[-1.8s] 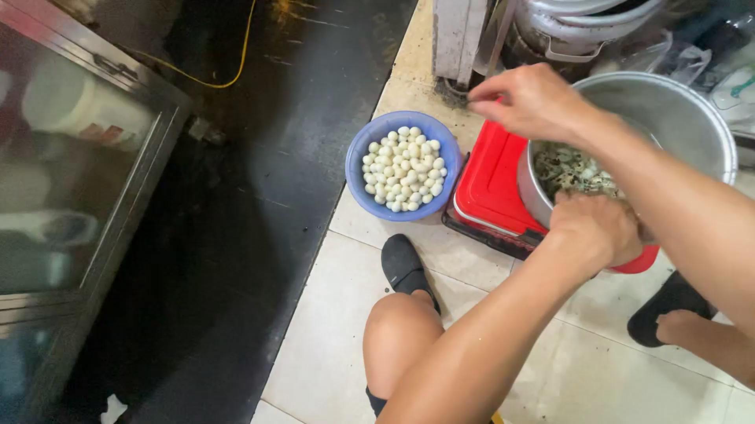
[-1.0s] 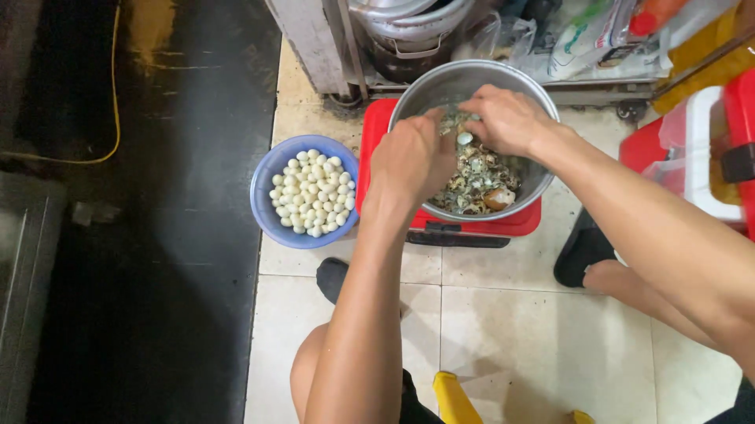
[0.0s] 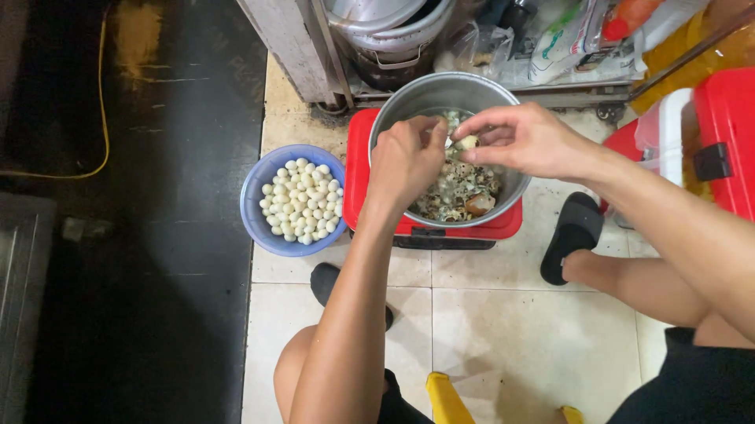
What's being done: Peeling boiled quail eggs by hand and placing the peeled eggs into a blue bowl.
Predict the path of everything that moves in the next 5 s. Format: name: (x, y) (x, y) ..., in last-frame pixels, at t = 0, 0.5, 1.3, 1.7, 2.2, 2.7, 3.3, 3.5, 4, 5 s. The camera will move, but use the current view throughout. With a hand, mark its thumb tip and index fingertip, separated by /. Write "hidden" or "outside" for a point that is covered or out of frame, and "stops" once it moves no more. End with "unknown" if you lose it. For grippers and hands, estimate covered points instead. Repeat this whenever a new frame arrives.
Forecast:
quail egg with dark speckles: (467, 143) (459, 115) (463, 123) (463, 129) (464, 123) stops
left hand: (444, 124)/(438, 124) (443, 110)/(454, 107) (453, 106)/(462, 118) (451, 111)/(456, 131) (443, 117)/(458, 107) (450, 117)/(459, 110) (447, 117)/(451, 106) (450, 118)/(454, 109) (454, 127)/(457, 110) (452, 124)/(456, 110)
right hand: (468, 163)/(457, 140) (470, 133)/(468, 104) (490, 124)/(482, 110) (494, 127)/(484, 118) (499, 120)/(491, 108) (493, 129)/(482, 118) (491, 125)/(481, 112) (490, 126)/(479, 115) (497, 121)/(490, 111) (496, 122)/(490, 114)

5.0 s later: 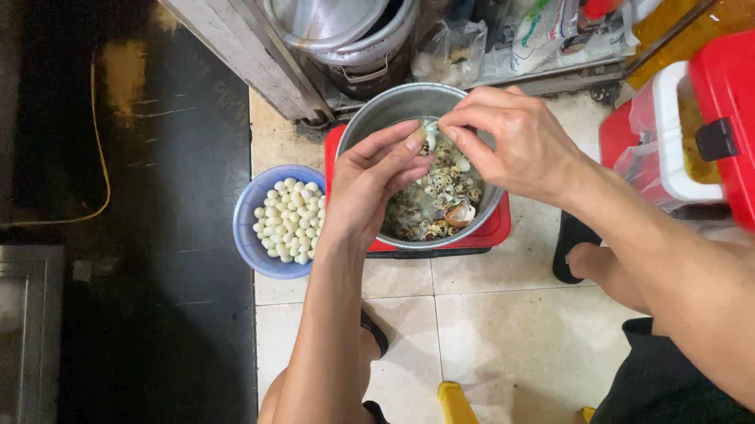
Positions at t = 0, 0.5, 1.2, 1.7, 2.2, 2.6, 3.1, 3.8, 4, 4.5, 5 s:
quail egg with dark speckles: (425, 139) (403, 149) (413, 145) (414, 150) (414, 144) (405, 144) (416, 143) (405, 136) (412, 138) (414, 142) (400, 135)
left hand: (410, 142)/(415, 125) (427, 155)/(412, 130) (431, 151)/(419, 130) (431, 158)/(421, 133) (434, 155)/(422, 127) (432, 152)/(418, 125) (435, 156)/(419, 124) (424, 148)/(410, 113) (433, 150)/(419, 116) (433, 152)/(422, 125) (398, 134)/(399, 117)
right hand: (454, 136)/(447, 127) (451, 142)/(450, 137) (439, 148)/(434, 136) (440, 155)/(434, 146) (446, 141)/(444, 133) (442, 141)/(437, 130) (446, 141)/(444, 133) (454, 134)/(454, 122) (437, 144)/(433, 131) (447, 149)/(441, 136) (456, 125)/(452, 112)

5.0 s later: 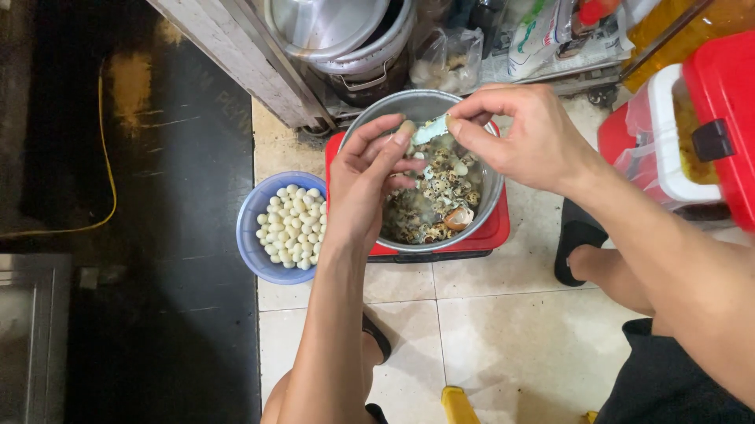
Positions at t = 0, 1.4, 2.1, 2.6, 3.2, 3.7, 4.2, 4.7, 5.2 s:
quail egg with dark speckles: (401, 140) (311, 188) hidden hidden hidden hidden hidden hidden hidden
quail egg with brownish shell: hidden hidden (439, 134) (421, 134) (423, 131) (419, 129) (426, 130) (421, 131) (419, 133)
left hand: (398, 139)/(400, 122) (309, 172)/(309, 165) (396, 129)/(391, 121) (402, 126)/(416, 124) (407, 126)/(417, 116) (401, 124)/(414, 114) (415, 133)/(418, 122) (409, 134)/(414, 121) (414, 137)/(413, 115)
right hand: (455, 129)/(451, 117) (434, 139)/(424, 130) (438, 142)/(435, 122) (448, 142)/(445, 127) (434, 129)/(430, 115) (438, 119)/(436, 108) (447, 135)/(443, 126) (445, 138)/(438, 128) (451, 125)/(448, 120)

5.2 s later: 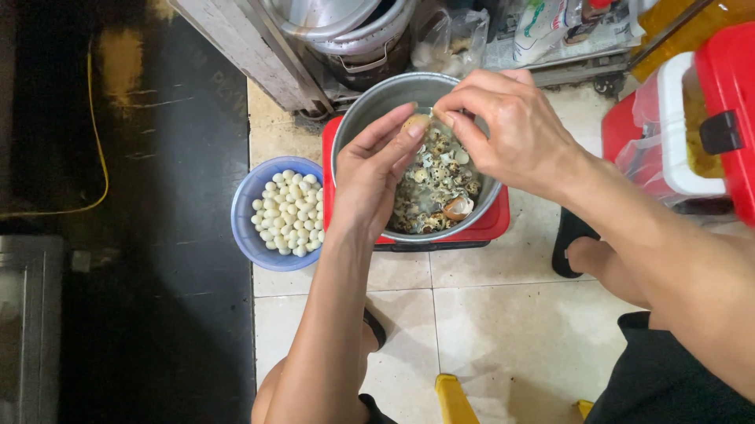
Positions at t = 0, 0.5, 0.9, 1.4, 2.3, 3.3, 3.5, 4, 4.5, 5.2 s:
quail egg with brownish shell: (416, 126) (419, 127) (419, 126) (413, 128) (418, 135) (416, 134) (413, 137) (416, 141) stops
left hand: (411, 130)/(410, 107) (399, 127)/(409, 111) (402, 130)/(410, 112) (425, 139)/(414, 110) (438, 145)/(422, 120) (431, 145)/(420, 115) (433, 146)/(422, 118) (434, 143)/(422, 126) (437, 145)/(421, 123) (437, 147)/(423, 117)
right hand: (450, 118)/(446, 113) (442, 132)/(438, 121) (450, 129)/(444, 124) (446, 129)/(443, 119) (445, 132)/(443, 124) (446, 131)/(447, 123) (446, 131)/(443, 121) (440, 141)/(436, 133) (445, 146)/(441, 139) (446, 143)/(443, 137)

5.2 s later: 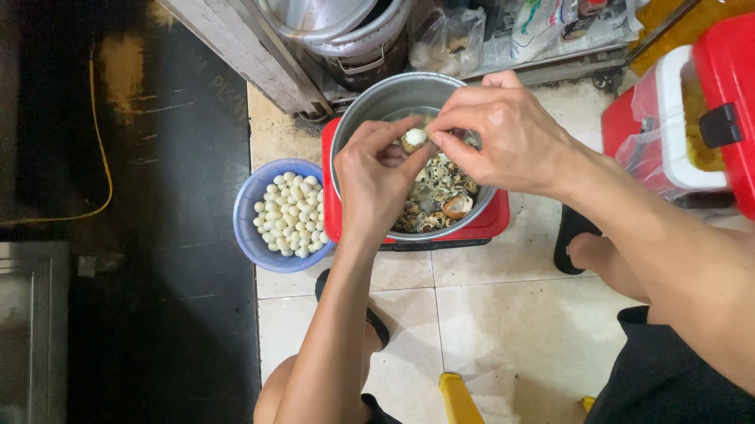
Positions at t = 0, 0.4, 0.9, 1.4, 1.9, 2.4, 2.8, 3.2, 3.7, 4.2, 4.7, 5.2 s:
quail egg with brownish shell: (414, 140) (415, 138) (402, 140) (396, 137) (407, 135) (397, 130) (402, 136) (408, 134) (402, 136) (396, 127) (407, 133) (400, 129)
left hand: (431, 146)/(416, 117) (432, 147)/(415, 117) (426, 148)/(408, 125) (417, 140)/(407, 119) (423, 142)/(412, 118) (415, 139)/(405, 110) (422, 139)/(410, 110) (423, 142)/(412, 114) (421, 141)/(408, 114) (414, 141)/(403, 109) (423, 141)/(409, 118) (416, 138)/(404, 112)
right hand: (439, 142)/(436, 135) (444, 128)/(444, 121) (447, 128)/(441, 118) (439, 124)/(436, 113) (432, 119)/(436, 113) (437, 115)/(442, 113) (420, 128)/(424, 123) (427, 117)/(435, 113) (423, 120)/(422, 117) (429, 122)/(435, 121) (421, 124)/(434, 125) (431, 117)/(438, 122)

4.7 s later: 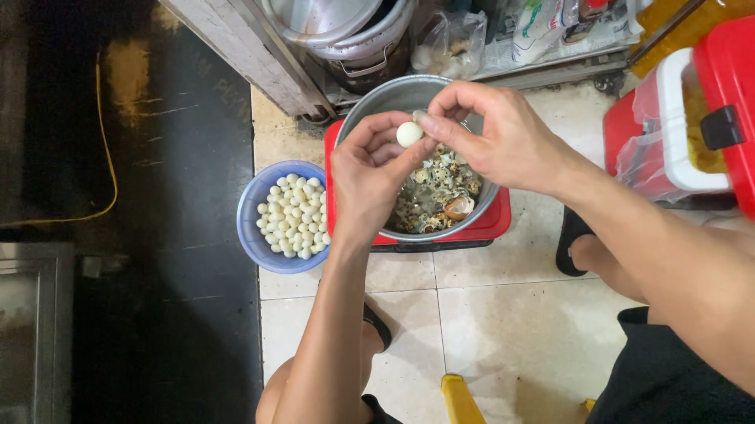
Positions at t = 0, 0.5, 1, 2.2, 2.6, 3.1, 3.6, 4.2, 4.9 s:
quail egg with brownish shell: (409, 134) (403, 130) (401, 132) (382, 125) (406, 134) (391, 124) (391, 129) (406, 138) (408, 138)
left hand: (425, 142)/(411, 119) (419, 139)/(407, 113) (424, 140)/(409, 112) (400, 136)/(387, 100) (425, 143)/(412, 115) (407, 134)/(397, 103) (411, 136)/(399, 104) (422, 147)/(413, 119) (421, 148)/(414, 113)
right hand: (423, 125)/(436, 127) (434, 118)/(441, 123) (428, 120)/(437, 122) (435, 119)/(443, 123) (419, 131)/(427, 124) (439, 107)/(442, 114) (428, 124)/(423, 112) (433, 142)/(432, 134) (435, 139)/(433, 132)

